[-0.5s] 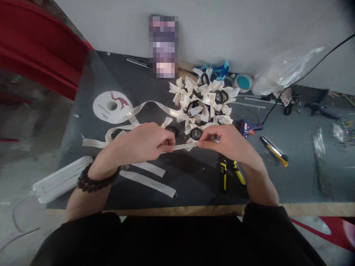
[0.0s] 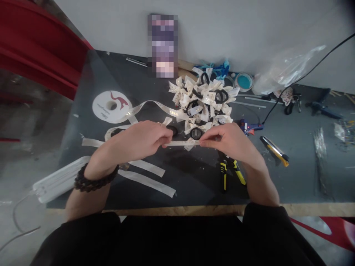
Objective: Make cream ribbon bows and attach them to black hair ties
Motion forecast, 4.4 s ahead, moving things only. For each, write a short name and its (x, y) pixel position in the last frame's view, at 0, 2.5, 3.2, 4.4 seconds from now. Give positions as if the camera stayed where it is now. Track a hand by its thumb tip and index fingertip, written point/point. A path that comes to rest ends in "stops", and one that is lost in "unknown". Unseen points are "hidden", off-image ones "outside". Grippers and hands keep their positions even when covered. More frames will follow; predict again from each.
cream ribbon strip: (179, 143) (175, 147) (174, 158) (188, 153)
left hand: (160, 140)/(160, 148) (140, 137)/(160, 133) (151, 159)/(135, 169) (172, 148)/(161, 149)
right hand: (198, 143)/(199, 146) (205, 146)/(205, 148) (206, 154)/(208, 162) (221, 169)/(214, 167)

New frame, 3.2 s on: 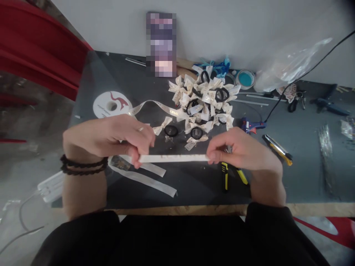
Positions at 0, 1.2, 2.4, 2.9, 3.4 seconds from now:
cream ribbon strip: (173, 158) (186, 153) (187, 150) (187, 146) (186, 149)
left hand: (149, 160)/(134, 170) (169, 149)/(159, 150) (171, 143)/(178, 156) (177, 143)/(178, 145) (183, 154)/(177, 153)
right hand: (205, 154)/(208, 162) (220, 170)/(213, 168) (190, 153)/(187, 161) (194, 152)/(194, 158) (199, 156)/(198, 151)

